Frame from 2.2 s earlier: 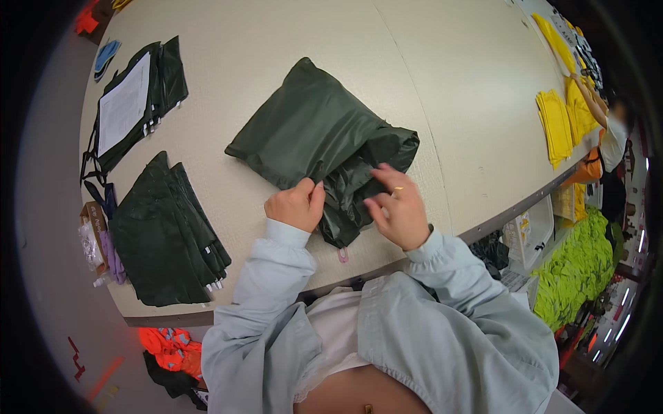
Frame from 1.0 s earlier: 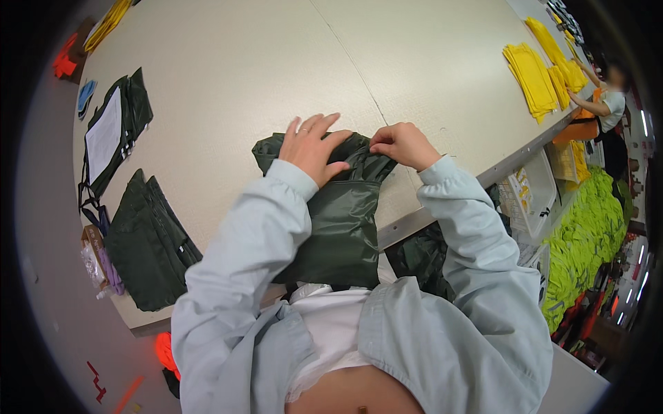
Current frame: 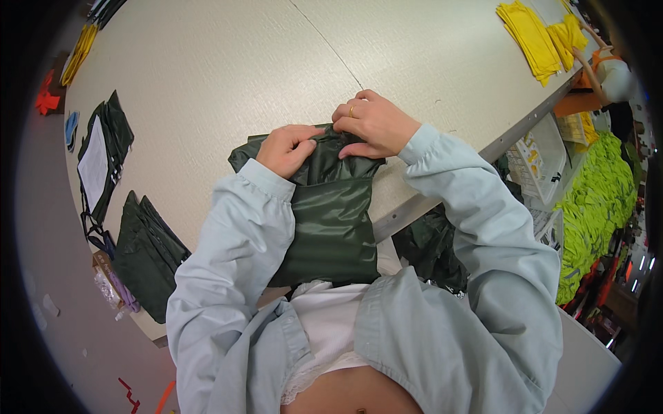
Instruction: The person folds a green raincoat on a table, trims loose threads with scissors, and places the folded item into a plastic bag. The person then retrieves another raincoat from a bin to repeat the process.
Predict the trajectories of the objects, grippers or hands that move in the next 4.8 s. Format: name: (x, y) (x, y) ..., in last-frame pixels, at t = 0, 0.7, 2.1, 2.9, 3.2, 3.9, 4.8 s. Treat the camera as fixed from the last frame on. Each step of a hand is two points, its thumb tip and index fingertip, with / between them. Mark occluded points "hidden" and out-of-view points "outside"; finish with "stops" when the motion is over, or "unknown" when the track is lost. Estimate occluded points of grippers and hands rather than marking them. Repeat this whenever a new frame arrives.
green zip pouch with POSEIDON label: (327, 230) (316, 225) (309, 232) (306, 236) (302, 235) (297, 234) (287, 224)
folded dark green raincoat: (323, 157) (310, 152) (289, 195) (275, 230) (275, 228) (265, 226) (244, 207)
left hand: (311, 144)/(316, 142) (288, 157)/(280, 128) (284, 227)/(261, 206) (289, 160)/(290, 139) (299, 145)/(300, 136) (301, 151)/(304, 139) (230, 174)/(227, 170)
right hand: (342, 141)/(343, 132) (319, 153)/(341, 125) (315, 194)/(295, 166) (306, 226)/(310, 218) (301, 235)/(295, 210) (281, 233)/(275, 203) (252, 197)/(239, 184)

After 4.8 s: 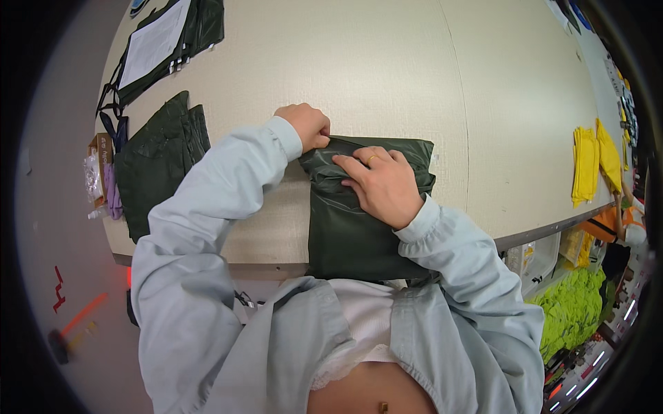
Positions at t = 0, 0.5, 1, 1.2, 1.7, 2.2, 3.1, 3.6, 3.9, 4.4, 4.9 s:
green zip pouch with POSEIDON label: (363, 219) (349, 205) (339, 142) (337, 139) (341, 135) (356, 133) (354, 156) (362, 157) (363, 163) stops
folded dark green raincoat: (337, 184) (348, 178) (395, 164) (389, 164) (390, 186) (404, 162) (398, 136) (398, 174) (404, 165) (414, 150) hidden
left hand: (322, 139)/(318, 133) (388, 106)/(374, 99) (406, 127)/(408, 110) (399, 123)/(406, 106) (395, 131)/(393, 110) (390, 183)/(408, 151) (395, 196)/(401, 170) (383, 200)/(384, 178) (403, 206)/(412, 200) (399, 205)/(415, 172) (399, 212)/(401, 196)
right hand: (349, 179)/(345, 160) (362, 123)/(387, 116) (420, 139)/(435, 137) (417, 129)/(425, 130) (405, 125)/(411, 130) (414, 174)/(414, 185) (403, 189)/(410, 195) (408, 174)/(417, 143) (393, 177)/(399, 147) (414, 160)/(428, 157) (402, 158)/(411, 159)

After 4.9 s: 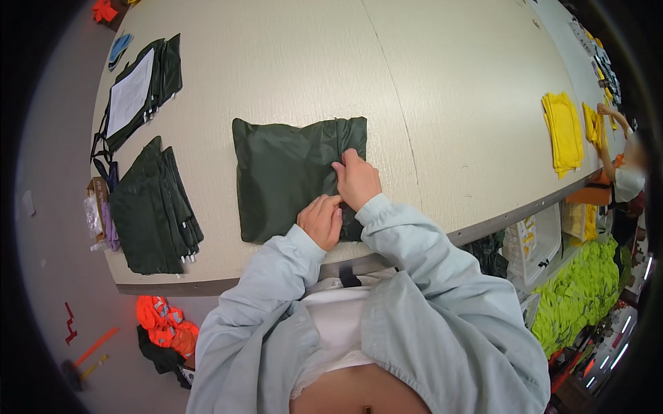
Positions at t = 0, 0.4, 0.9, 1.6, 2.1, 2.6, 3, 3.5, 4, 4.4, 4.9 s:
green zip pouch with POSEIDON label: (298, 178) (300, 177) (300, 179) (314, 177) (320, 199) (319, 183) (318, 183) (331, 188) (232, 25) (188, 22) (188, 22)
left hand: (341, 214)/(339, 199) (353, 217)/(349, 205) (353, 214)/(347, 204) (341, 128)/(327, 117) (335, 222)/(329, 217) (323, 198)/(305, 158) (324, 203)/(307, 164) (287, 192)/(285, 183) (195, 42)/(207, 38) (206, 63)/(205, 63) (181, 232)/(167, 231)
right hand: (337, 163)/(347, 163) (341, 107)/(346, 107) (346, 157)/(348, 159) (343, 235)/(345, 234) (372, 234)/(370, 225) (341, 175)/(354, 146) (339, 183)/(352, 153) (382, 227)/(396, 210) (355, 180)/(368, 158) (352, 185)/(363, 161) (351, 178)/(360, 156)

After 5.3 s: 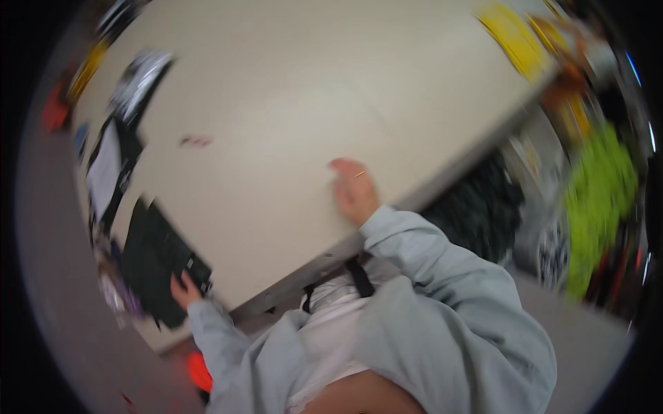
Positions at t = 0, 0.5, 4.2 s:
loose dark green raincoat: hidden (479, 209) (419, 45)
left hand: (183, 273)/(174, 273) (344, 254)/(335, 229) unknown
right hand: (339, 186)/(335, 167) (459, 212)/(484, 201) unknown

